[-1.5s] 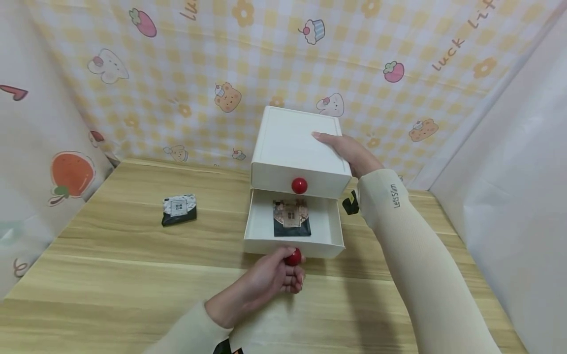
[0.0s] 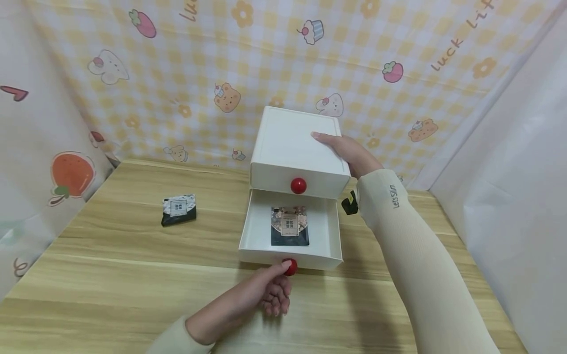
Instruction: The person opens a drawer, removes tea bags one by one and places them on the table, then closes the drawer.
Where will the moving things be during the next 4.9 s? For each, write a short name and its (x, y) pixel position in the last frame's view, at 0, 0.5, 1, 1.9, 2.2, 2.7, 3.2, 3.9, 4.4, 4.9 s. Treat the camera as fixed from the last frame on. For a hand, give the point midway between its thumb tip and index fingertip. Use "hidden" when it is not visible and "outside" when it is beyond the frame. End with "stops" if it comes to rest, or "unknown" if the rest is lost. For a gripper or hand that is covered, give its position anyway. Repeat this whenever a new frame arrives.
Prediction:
peach and black tea bag: (290, 226) (290, 226) (290, 226) (290, 226) (294, 227) (292, 228) (291, 230) (285, 231) (270, 215) (231, 202)
left hand: (289, 281) (296, 295) (308, 238) (291, 228) (298, 227) (298, 227) (294, 228) (286, 228) (270, 210) (224, 194)

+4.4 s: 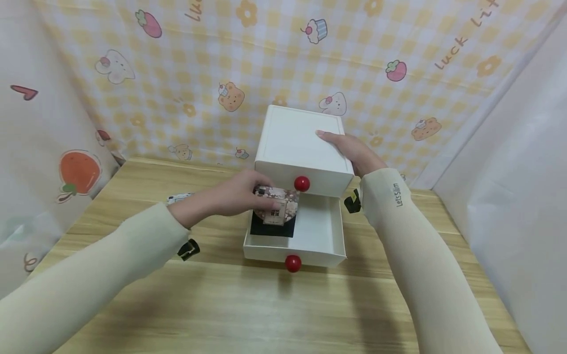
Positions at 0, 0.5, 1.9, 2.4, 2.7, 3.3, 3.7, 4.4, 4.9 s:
peach and black tea bag: (275, 211) (237, 199) (217, 198) (216, 200) (214, 199) stops
left hand: (274, 208) (229, 192) (213, 189) (210, 193) (208, 192) (209, 195) (209, 198) (213, 193) (233, 215)

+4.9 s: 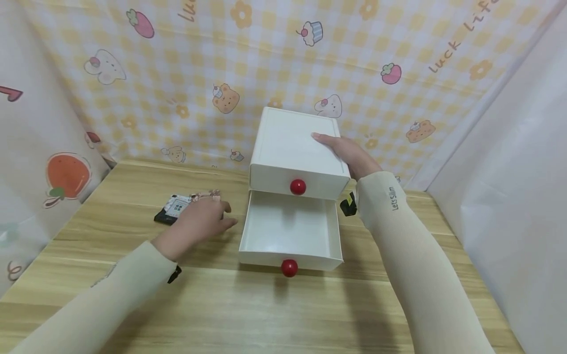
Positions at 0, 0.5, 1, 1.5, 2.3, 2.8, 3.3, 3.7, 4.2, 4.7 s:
white drawer with red knob: (290, 259) (290, 259) (290, 259) (290, 259) (290, 259) (291, 252) (291, 239) (291, 227) (291, 214) (292, 207)
left hand: (228, 218) (225, 263) (247, 293) (275, 291) (294, 279) (293, 271) (292, 258) (292, 245) (292, 229) (292, 219)

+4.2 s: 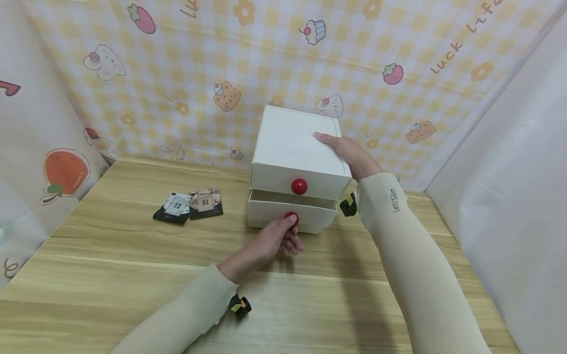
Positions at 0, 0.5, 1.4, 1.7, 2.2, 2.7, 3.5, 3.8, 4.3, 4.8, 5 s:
white drawer with red knob: hidden (285, 222) (285, 222) (285, 222) (286, 222) (286, 222) (286, 222) (286, 223) (286, 224) (285, 237) (286, 241)
left hand: (292, 228) (293, 218) (290, 227) (283, 234) (283, 236) (288, 232) (288, 229) (288, 230) (288, 233) (287, 246) (288, 252)

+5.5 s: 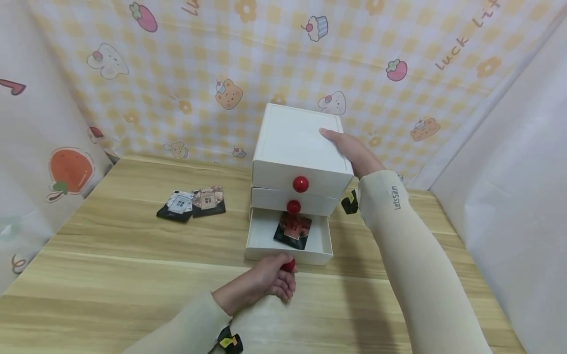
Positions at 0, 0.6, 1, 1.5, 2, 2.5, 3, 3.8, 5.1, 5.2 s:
white drawer with red knob: (288, 257) (286, 268) stops
red and black tea bag: (292, 230) (292, 230) (292, 230) (292, 230) (292, 230) (292, 230) (292, 230) (303, 242) stops
left hand: (292, 266) (291, 277) (292, 284) (297, 314) (305, 283) (304, 267) (300, 247) stops

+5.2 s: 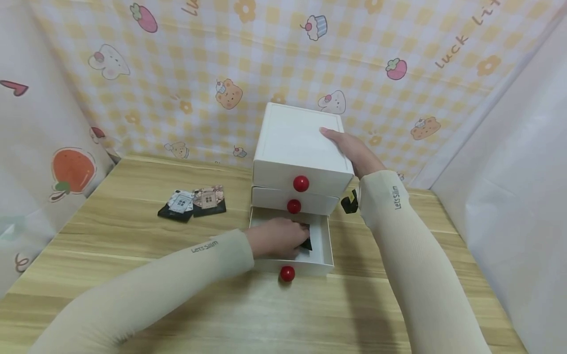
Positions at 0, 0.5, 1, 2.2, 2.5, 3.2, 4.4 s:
red and black tea bag: (299, 237) (298, 238) (288, 239) (228, 224) (216, 206) (236, 191) (237, 199)
left hand: (295, 247) (290, 244) (281, 248) (227, 227) (214, 208) (234, 195) (234, 208)

